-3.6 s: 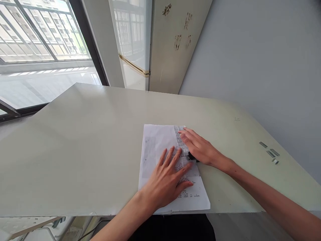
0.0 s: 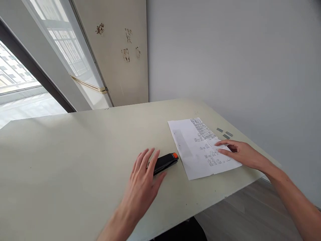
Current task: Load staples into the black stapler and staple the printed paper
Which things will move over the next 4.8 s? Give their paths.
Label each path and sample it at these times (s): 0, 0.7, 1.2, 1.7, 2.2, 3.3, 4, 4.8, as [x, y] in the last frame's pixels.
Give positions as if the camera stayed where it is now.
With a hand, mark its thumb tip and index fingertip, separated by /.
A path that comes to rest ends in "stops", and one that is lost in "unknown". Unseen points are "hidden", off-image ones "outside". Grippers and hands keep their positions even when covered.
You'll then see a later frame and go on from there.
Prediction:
black stapler with orange button: [162, 163] [140, 151] [141, 154] [140, 156] [138, 156] [137, 154] [142, 147] [110, 132]
strip of staples: hidden hidden hidden hidden hidden [116, 162] [113, 162] [109, 161]
left hand: [162, 172]/[161, 153] [140, 156]/[136, 142] [135, 160]/[133, 162] [111, 152]/[119, 138] [92, 138]/[104, 140] [113, 150]/[122, 148] [129, 161]/[131, 145] [95, 150]/[113, 143]

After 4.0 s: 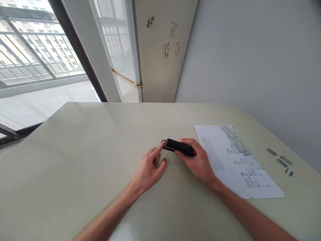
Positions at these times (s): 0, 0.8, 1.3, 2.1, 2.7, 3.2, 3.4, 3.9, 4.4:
black stapler with orange button: [179, 147] [144, 124] [145, 119] stops
strip of staples: [149, 154] [147, 151] [154, 156] [269, 156] stops
left hand: [165, 159]/[166, 142] [133, 140]/[148, 136] [142, 140]/[157, 139] [143, 138]/[152, 135] [145, 136]/[153, 134] [156, 143]/[158, 139] [156, 143]/[158, 140] [156, 143]/[159, 140] [157, 143]/[162, 142]
right hand: [177, 150]/[178, 144] [144, 127]/[145, 120] [152, 162]/[148, 160] [275, 161]/[272, 156] [252, 183]/[253, 165] [251, 184]/[253, 165] [250, 184]/[251, 165] [250, 183]/[249, 165] [272, 182]/[269, 168]

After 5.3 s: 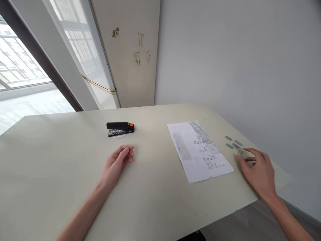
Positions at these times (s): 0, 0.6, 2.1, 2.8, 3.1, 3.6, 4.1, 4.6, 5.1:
black stapler with orange button: [120, 129] [121, 129] [119, 134] [118, 136] [118, 136] [117, 137] [148, 130] [180, 159] [181, 162]
printed white paper sheets: [197, 150] [194, 151] [153, 195] [135, 200] [128, 198] [131, 200] [128, 200] [125, 197] [115, 192]
left hand: [129, 147]/[133, 150] [114, 136]/[111, 133] [104, 146]/[101, 146] [103, 147]/[103, 147] [104, 147]/[105, 147] [103, 148]/[103, 147] [110, 155]/[109, 147] [129, 181]/[125, 158] [135, 175]/[135, 158]

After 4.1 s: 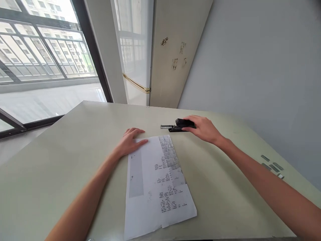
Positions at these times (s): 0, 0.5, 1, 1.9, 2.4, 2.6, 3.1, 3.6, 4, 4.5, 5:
black stapler with orange button: [184, 125] [211, 158] [210, 162] [210, 163] [212, 166] stops
printed white paper sheets: [156, 182] [154, 178] [150, 171] [150, 168] stops
shiny strip of staples: [281, 176] [281, 176] [281, 176] [281, 176] hidden hidden hidden [223, 174] [215, 174] [200, 162] [195, 162]
left hand: [147, 139]/[144, 133] [160, 165]/[158, 146] [168, 161]/[167, 147] [192, 167]/[188, 165] [187, 162]/[186, 156] [178, 156]/[177, 151] [172, 154]/[172, 151] [220, 179]/[226, 167] [218, 179]/[224, 172] [204, 166]/[204, 161] [197, 163]/[196, 162]
right hand: [183, 127]/[181, 123] [213, 160]/[208, 155] [215, 163]/[207, 157] [214, 159]/[206, 156] [258, 158]/[253, 155] [278, 167]/[281, 165] [274, 170]/[274, 172] [229, 170]/[220, 171] [221, 167]/[212, 169] [231, 160]/[224, 160] [240, 154]/[234, 155]

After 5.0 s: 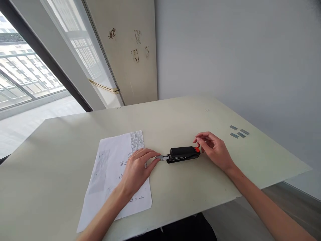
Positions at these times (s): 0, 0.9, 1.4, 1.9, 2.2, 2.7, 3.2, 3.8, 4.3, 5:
black stapler with orange button: [184, 154] [183, 154] [183, 154] [183, 154] [183, 154] [183, 154] [174, 160] [172, 166] [168, 170] [169, 170]
printed white paper sheets: [117, 176] [117, 176] [117, 176] [117, 176] [117, 176] [117, 176] [117, 176] [118, 177] [119, 195] [134, 193]
left hand: [159, 158]/[161, 157] [159, 159]/[162, 158] [157, 158]/[160, 156] [155, 159]/[159, 157] [156, 159]/[160, 158] [158, 162]/[159, 158] [166, 172]/[162, 170] [149, 187]/[148, 166] [135, 238]/[142, 208] outside/[158, 205]
right hand: [198, 138]/[197, 140] [195, 140]/[194, 142] [219, 132]/[228, 123] unknown

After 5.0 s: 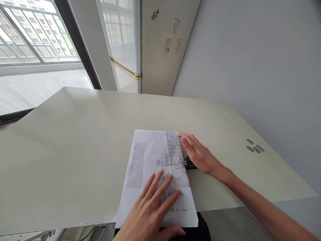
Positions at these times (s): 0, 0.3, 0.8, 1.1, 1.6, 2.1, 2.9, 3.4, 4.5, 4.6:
printed white paper sheets: [156, 175] [159, 175] [162, 174] stops
left hand: [181, 229]/[184, 191] [182, 204]/[185, 178] [187, 206]/[188, 179] [188, 204]/[188, 179] [190, 205]/[188, 178] [190, 206]/[189, 178] stops
right hand: [183, 139]/[175, 137] [182, 140]/[176, 137] [176, 143]/[174, 139] [175, 144]/[173, 140] [175, 144]/[173, 141] [178, 142]/[174, 140] [180, 141]/[175, 139] [178, 142]/[174, 140] [178, 145]/[174, 142] [178, 145]/[174, 142]

